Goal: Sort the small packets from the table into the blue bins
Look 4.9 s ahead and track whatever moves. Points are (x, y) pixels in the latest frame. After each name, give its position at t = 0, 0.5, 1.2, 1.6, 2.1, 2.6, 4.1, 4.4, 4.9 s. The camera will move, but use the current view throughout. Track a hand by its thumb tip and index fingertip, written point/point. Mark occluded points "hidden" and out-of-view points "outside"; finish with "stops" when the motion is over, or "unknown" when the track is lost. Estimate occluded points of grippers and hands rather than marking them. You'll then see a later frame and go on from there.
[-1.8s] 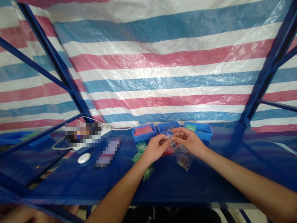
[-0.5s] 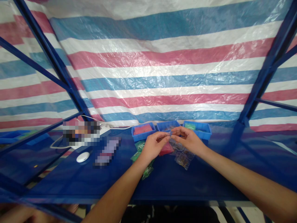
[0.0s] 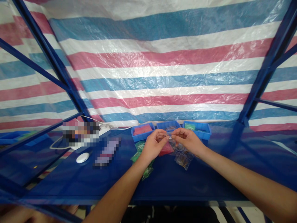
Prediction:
left hand: (169, 138)/(167, 134) (170, 139)/(171, 135) (168, 138)/(168, 134) (170, 140)/(171, 134) (174, 145)/(172, 138) (170, 140)/(170, 136) (169, 139)/(169, 136) (169, 139)/(170, 138) (167, 138)/(170, 134)

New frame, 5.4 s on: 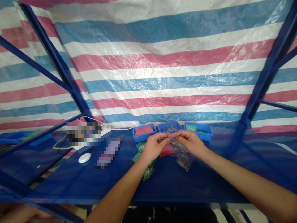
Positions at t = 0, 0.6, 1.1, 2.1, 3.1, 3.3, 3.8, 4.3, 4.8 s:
clear packet of small brown parts: (171, 138) (168, 134) (172, 129) hidden hidden hidden hidden hidden hidden
pink packet: (167, 149) (167, 149) (167, 149) (166, 147) (170, 141) (170, 140) (170, 137) (171, 133) (170, 133)
left hand: (171, 140)/(171, 136) (166, 135)/(164, 130) (163, 132)/(161, 127) (163, 132)/(162, 128) (169, 137)/(169, 137) (168, 136)/(168, 136) (169, 137)/(169, 137) (175, 144)/(175, 136) (168, 136)/(170, 134)
right hand: (175, 136)/(171, 137) (174, 138)/(169, 136) (176, 133)/(175, 128) (171, 150)/(165, 149) (174, 138)/(174, 133) (174, 138)/(173, 136) (174, 138)/(174, 137) (173, 138)/(174, 136) (174, 136)/(175, 129)

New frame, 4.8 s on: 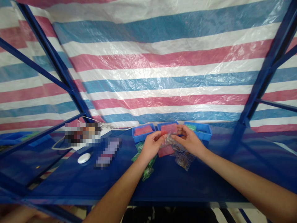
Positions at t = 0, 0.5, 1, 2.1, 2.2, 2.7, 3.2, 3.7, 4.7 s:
left hand: (167, 136)/(169, 134) (164, 136)/(166, 134) (161, 136)/(167, 133) (169, 138)/(170, 134) (168, 137)/(169, 133) (163, 135)/(166, 135) (166, 137)/(168, 133) stops
right hand: (173, 136)/(174, 129) (176, 136)/(173, 135) (178, 134)/(173, 133) (174, 137)/(172, 132) (174, 137)/(173, 132) (178, 135)/(175, 134) (178, 135)/(172, 134) (174, 136)/(172, 132) (174, 135)/(174, 133)

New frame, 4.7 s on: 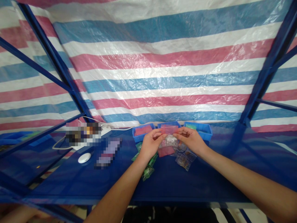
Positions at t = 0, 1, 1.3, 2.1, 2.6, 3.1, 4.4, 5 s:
pink packet: (169, 135) (169, 135) (169, 136) (167, 128) (163, 135) (168, 134) (171, 134) (136, 122)
left hand: (166, 135)/(165, 131) (163, 135)/(166, 133) (162, 136)/(165, 133) (165, 134)/(165, 132) (165, 135)/(160, 125) (170, 139)/(166, 127) (168, 137)/(164, 129) (138, 125)/(135, 120)

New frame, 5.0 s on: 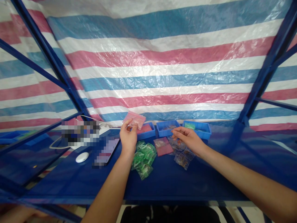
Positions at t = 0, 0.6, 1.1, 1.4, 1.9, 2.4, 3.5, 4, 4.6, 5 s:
pink packet: (134, 121) (145, 129) stops
green packet: hidden hidden hidden hidden hidden hidden (150, 152) (168, 140) (166, 141) (169, 139)
left hand: (136, 124)/(133, 119) (150, 132)/(150, 128) (155, 136)/(152, 124) (151, 131)/(152, 124) (149, 129)/(151, 125) (152, 132)/(153, 128) (152, 131)/(155, 130) (169, 144)/(168, 140) (166, 140)/(168, 140) (170, 143)/(170, 137)
right hand: (174, 132)/(172, 133) (170, 138)/(169, 139) (168, 146)/(164, 147) (167, 149)/(165, 150) (168, 151)/(166, 153) (167, 160)/(161, 153) (159, 156)/(156, 158) (173, 138)/(173, 136) (171, 142)/(169, 137) (171, 141)/(171, 138)

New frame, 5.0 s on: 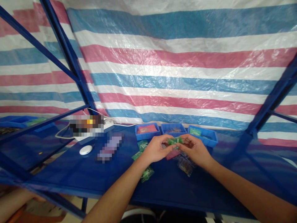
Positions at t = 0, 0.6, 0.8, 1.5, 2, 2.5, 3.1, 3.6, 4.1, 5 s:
green packet: (175, 142) (181, 137) (175, 140) (176, 140) (173, 139) (170, 140) (176, 139) stops
left hand: (176, 146)/(176, 140) (177, 145)/(177, 142) (180, 149)/(178, 147) (174, 144)/(172, 135) (178, 146)/(176, 146) (172, 145)/(173, 146) (174, 144)/(175, 133) (171, 142)/(179, 137) (174, 142)/(180, 139) (170, 140)/(173, 139)
right hand: (178, 144)/(178, 141) (182, 139)/(184, 138) (177, 148)/(176, 143) (178, 144)/(178, 143) (177, 148)/(173, 140) (177, 149)/(173, 144) (179, 142)/(179, 140) (177, 147)/(177, 143) (180, 141)/(180, 136) (181, 142)/(179, 141)

